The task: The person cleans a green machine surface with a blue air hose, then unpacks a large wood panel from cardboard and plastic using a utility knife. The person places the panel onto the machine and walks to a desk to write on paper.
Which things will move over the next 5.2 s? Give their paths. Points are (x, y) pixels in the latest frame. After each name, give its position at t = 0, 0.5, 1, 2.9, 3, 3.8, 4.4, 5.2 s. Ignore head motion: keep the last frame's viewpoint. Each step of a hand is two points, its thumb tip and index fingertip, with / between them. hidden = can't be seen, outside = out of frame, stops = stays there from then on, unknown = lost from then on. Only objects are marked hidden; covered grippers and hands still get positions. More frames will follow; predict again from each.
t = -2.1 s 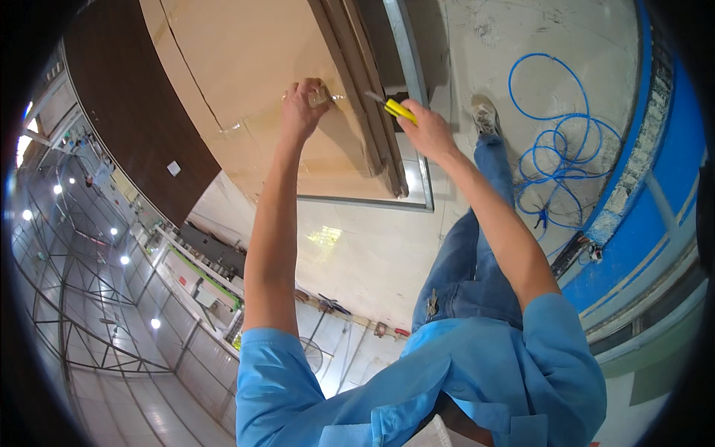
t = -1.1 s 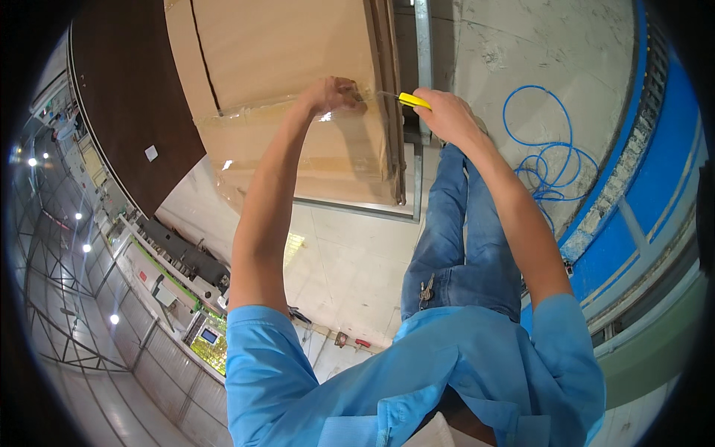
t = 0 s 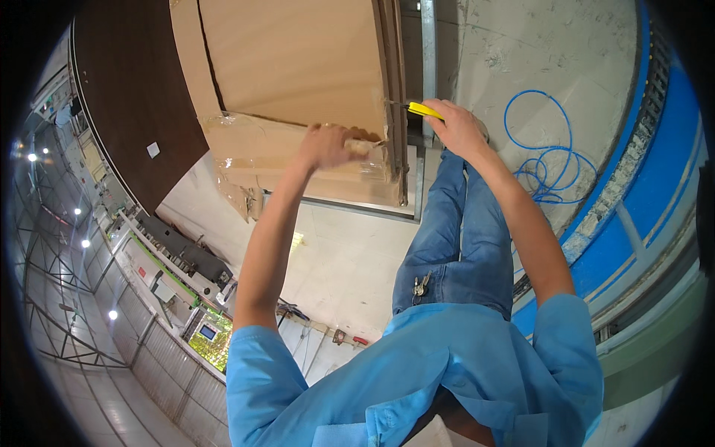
yellow utility knife: (422, 110) (446, 129) (569, 176) hidden hidden hidden hidden hidden
taped cardboard end cap: (293, 156) (293, 153) (284, 137) stops
left hand: (371, 154)/(365, 131) (401, 141)/(389, 145) (412, 124)/(405, 116) unknown
right hand: (429, 115)/(425, 102) (449, 135)/(449, 121) (561, 176)/(560, 180) unknown

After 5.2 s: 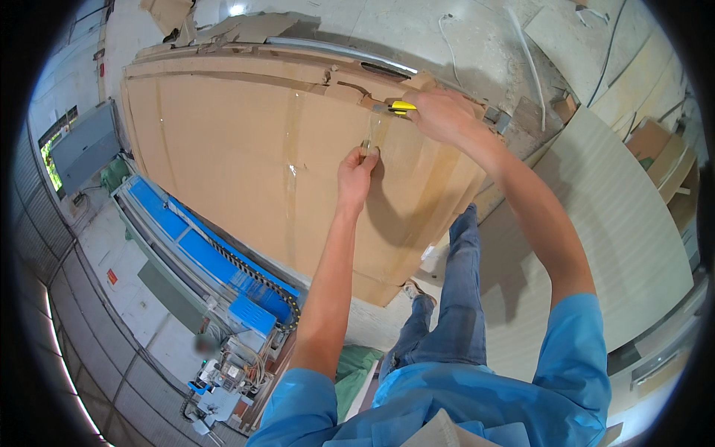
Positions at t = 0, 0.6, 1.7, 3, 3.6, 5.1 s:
yellow utility knife: (402, 107) (429, 88) (336, 273) (331, 265) (337, 278) (358, 270)
taped cardboard end cap: (413, 184) (434, 186) (421, 190) (410, 198) (424, 212) (437, 210)
left hand: (375, 151)/(377, 159) (388, 191)/(384, 189) (369, 237)/(373, 231) (359, 255)/(363, 248) (376, 279)/(355, 265) (355, 277)/(360, 264)
right hand: (421, 112)/(413, 107) (445, 105)/(440, 88) (328, 271)/(332, 270) (322, 266)/(327, 262) (335, 281)/(331, 273) (363, 281)/(368, 270)

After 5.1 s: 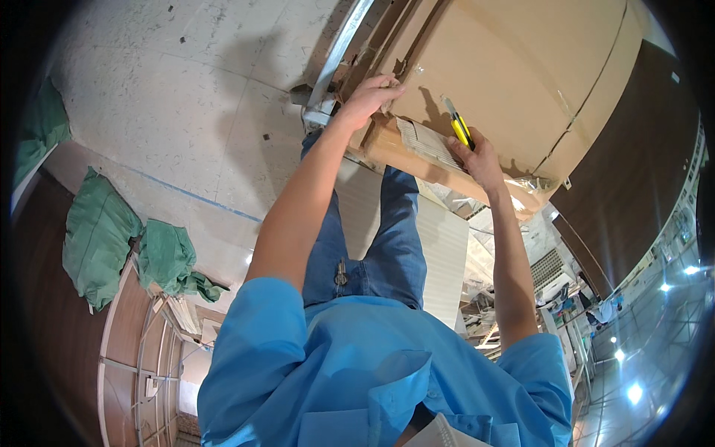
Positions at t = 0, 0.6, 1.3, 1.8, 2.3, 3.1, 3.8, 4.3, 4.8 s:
yellow utility knife: (460, 129) (450, 122) (399, 92) (456, 70) (405, 169) (446, 188) (376, 120) (379, 123) (395, 101)
taped cardboard end cap: (447, 162) (428, 172) (392, 154) (421, 144) (503, 175) (506, 168) (434, 171) (436, 159) (440, 153)
left hand: (405, 94)/(401, 88) (407, 151)/(411, 136) (380, 126)/(373, 105) (403, 142)/(404, 118) (379, 128)/(377, 115) (367, 129)/(362, 115) (416, 149)/(408, 131) (425, 143)/(417, 124) (428, 145)/(425, 137)
right hand: (451, 139)/(458, 141) (446, 128)/(457, 129) (382, 99)/(394, 103) (440, 67)/(440, 73) (399, 182)/(408, 178) (441, 197)/(445, 194) (386, 108)/(384, 106) (381, 114)/(375, 122) (404, 89)/(401, 90)

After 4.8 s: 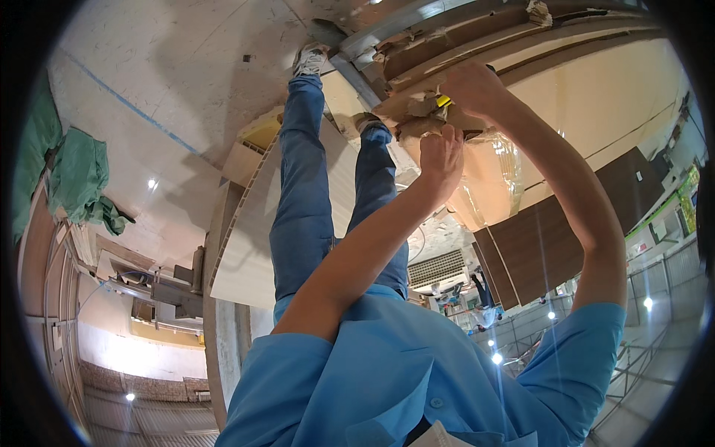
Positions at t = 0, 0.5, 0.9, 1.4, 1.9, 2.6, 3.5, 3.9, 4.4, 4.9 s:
yellow utility knife: (445, 99) (482, 146) (450, 203) (485, 252) (469, 226) (452, 243) (461, 156) (448, 104) (499, 166) (523, 184)
taped cardboard end cap: (483, 179) (436, 191) (438, 204) (482, 215) (491, 232) (440, 232) (425, 209) (425, 209) (425, 209) hidden
left hand: (451, 153)/(451, 145) (381, 211)/(388, 202) (407, 166)/(414, 165) (483, 196)/(464, 185) (502, 213)/(491, 207) (398, 251)/(400, 231) (98, 21)/(111, 13) (76, 166)/(83, 163) unknown
right hand: (461, 96)/(456, 94) (480, 162)/(481, 150) (445, 206)/(440, 209) (485, 254)/(482, 247) (466, 231)/(465, 227) (452, 243)/(448, 238) (455, 150)/(450, 147) (443, 97)/(435, 95) (497, 161)/(493, 166) (520, 187)/(519, 189)

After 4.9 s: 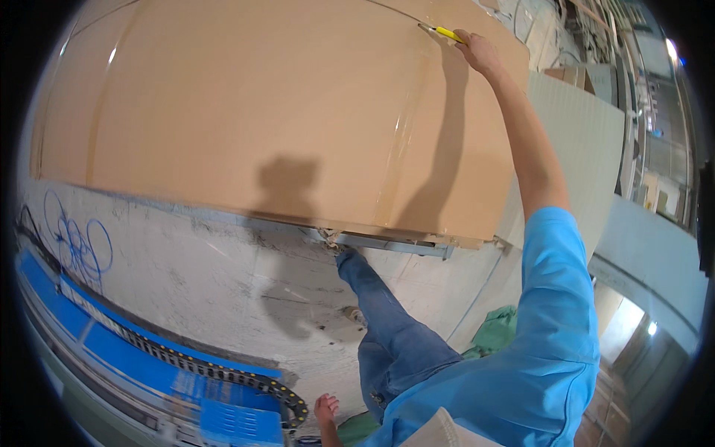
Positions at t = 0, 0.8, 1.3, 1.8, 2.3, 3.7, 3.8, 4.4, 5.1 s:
yellow utility knife: (448, 35) (206, 3) outside hidden (102, 37) (53, 209) (53, 210) (52, 203) (48, 184)
taped cardboard end cap: (47, 101) (47, 101) (47, 101) (47, 101) (47, 101) hidden hidden (60, 86) hidden
left hand: (325, 396)/(329, 394) (93, 175)/(89, 166) (92, 124)/(81, 115) (96, 124)/(85, 114) (70, 111)/(65, 95) unknown
right hand: (457, 44)/(457, 34) (211, 11)/outside outside (82, 33)/(88, 25) (97, 43)/(102, 45) (51, 211)/(56, 210) (49, 214)/(54, 213) (48, 206)/(52, 207) (43, 187)/(49, 187)

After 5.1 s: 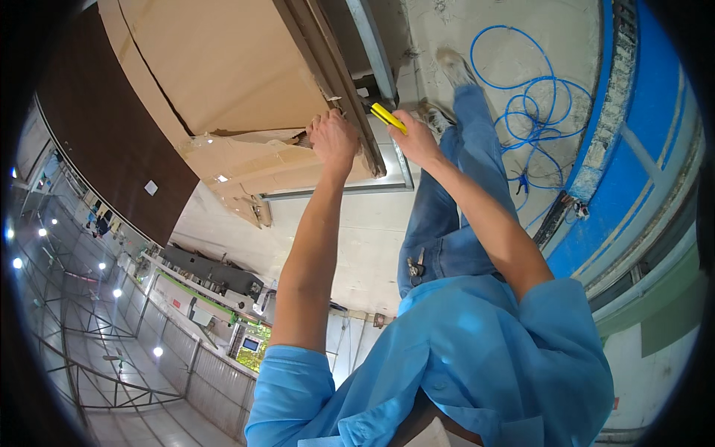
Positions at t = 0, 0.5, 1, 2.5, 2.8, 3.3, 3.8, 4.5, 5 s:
yellow utility knife: (387, 116) (403, 98) (345, 50) (405, 93) (395, 117) (441, 96) (269, 66) (274, 76) (244, 110)
taped cardboard end cap: (274, 159) (273, 139) (268, 138) (255, 148) (252, 149) (264, 142) (259, 120) stops
left hand: (339, 120)/(337, 120) (347, 98)/(324, 98) (341, 90)/(334, 97) (336, 123)/(326, 123) (334, 120)/(333, 126) (388, 149)/(382, 125) (403, 248)/(402, 243) (355, 271)/(359, 268) (264, 245)/(267, 241)
right hand: (391, 128)/(395, 117) (409, 110)/(410, 99) (362, 53)/(353, 42) (412, 101)/(412, 93) (403, 124)/(403, 116) (444, 107)/(445, 98) (274, 75)/(278, 59) (281, 88)/(283, 71) (243, 117)/(249, 105)

